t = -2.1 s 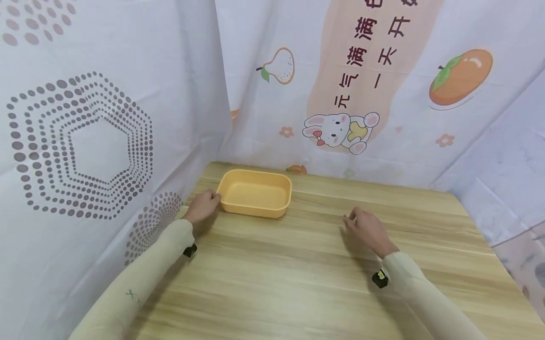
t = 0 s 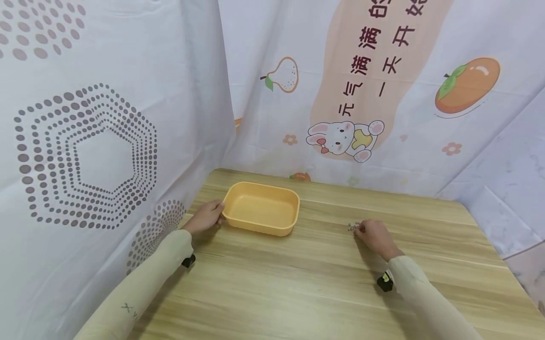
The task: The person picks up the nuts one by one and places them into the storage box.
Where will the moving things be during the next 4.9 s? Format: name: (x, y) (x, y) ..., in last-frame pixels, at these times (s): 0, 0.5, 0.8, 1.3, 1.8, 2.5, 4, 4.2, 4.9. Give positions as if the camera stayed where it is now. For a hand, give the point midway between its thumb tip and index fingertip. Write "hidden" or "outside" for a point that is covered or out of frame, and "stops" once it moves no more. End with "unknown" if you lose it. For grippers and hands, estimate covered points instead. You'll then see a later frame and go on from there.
right hand: (357, 236) (358, 236) (359, 235) (357, 231) (353, 229) (348, 227) (336, 224) (335, 224) (328, 224)

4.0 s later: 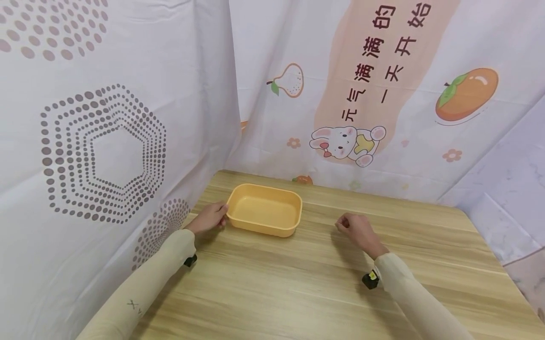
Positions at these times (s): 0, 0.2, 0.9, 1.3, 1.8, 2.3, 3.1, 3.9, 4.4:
right hand: (337, 227) (337, 226) (329, 226) (325, 225) (319, 224) (313, 224) (305, 223) (297, 223) (295, 224)

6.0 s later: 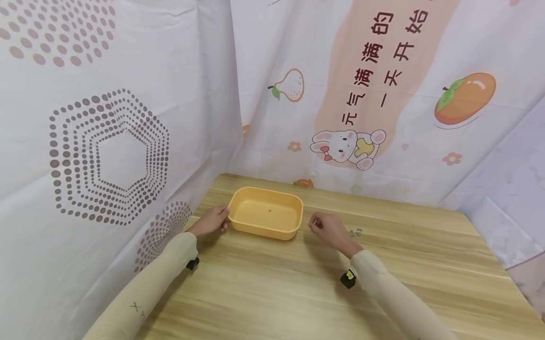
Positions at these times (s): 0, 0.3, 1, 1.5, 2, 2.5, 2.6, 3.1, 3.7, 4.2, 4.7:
right hand: (309, 227) (319, 230) (341, 234) (357, 238) (364, 241) (361, 238) (361, 238) (357, 237) (361, 239) stops

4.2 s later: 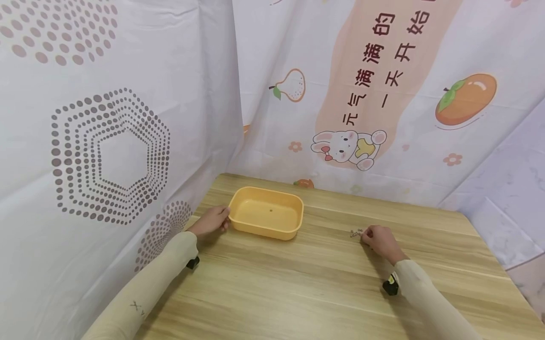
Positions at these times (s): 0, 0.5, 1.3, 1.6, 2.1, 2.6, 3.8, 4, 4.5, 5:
small metal nut: (362, 235) (363, 236) (363, 235) (363, 236) (360, 234) (357, 233) (355, 232) (353, 231) (351, 230) (347, 229)
right hand: (363, 240) (365, 241) (364, 240) (365, 239) (362, 236) (359, 235) (354, 234) (354, 233) (351, 232) (348, 231)

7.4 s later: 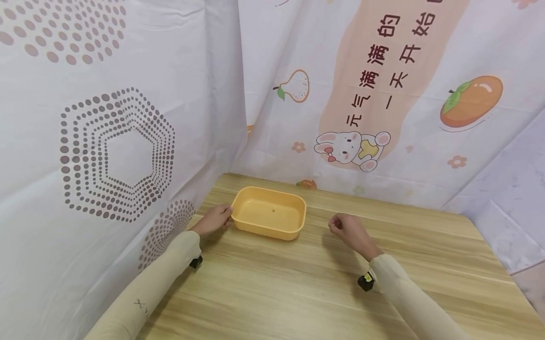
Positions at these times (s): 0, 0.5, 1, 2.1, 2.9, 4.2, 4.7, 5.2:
small metal nut: (330, 225) (323, 223) (318, 223) (304, 223) hidden hidden hidden hidden
right hand: (330, 227) (322, 226) (316, 225) (302, 226) (299, 225) (334, 230) (348, 232) (358, 237)

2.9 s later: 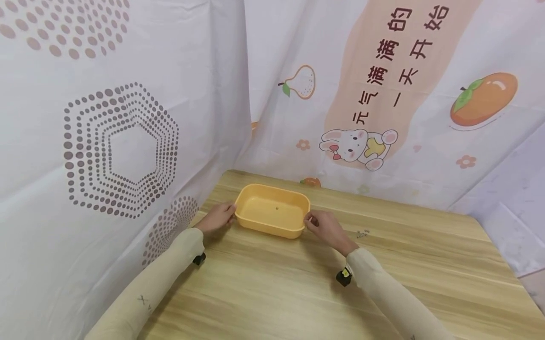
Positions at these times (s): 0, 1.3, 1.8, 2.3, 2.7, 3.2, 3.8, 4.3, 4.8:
right hand: (303, 224) (338, 229) (353, 231) (363, 236) (364, 238) (363, 239) (365, 238) (368, 240) (370, 243)

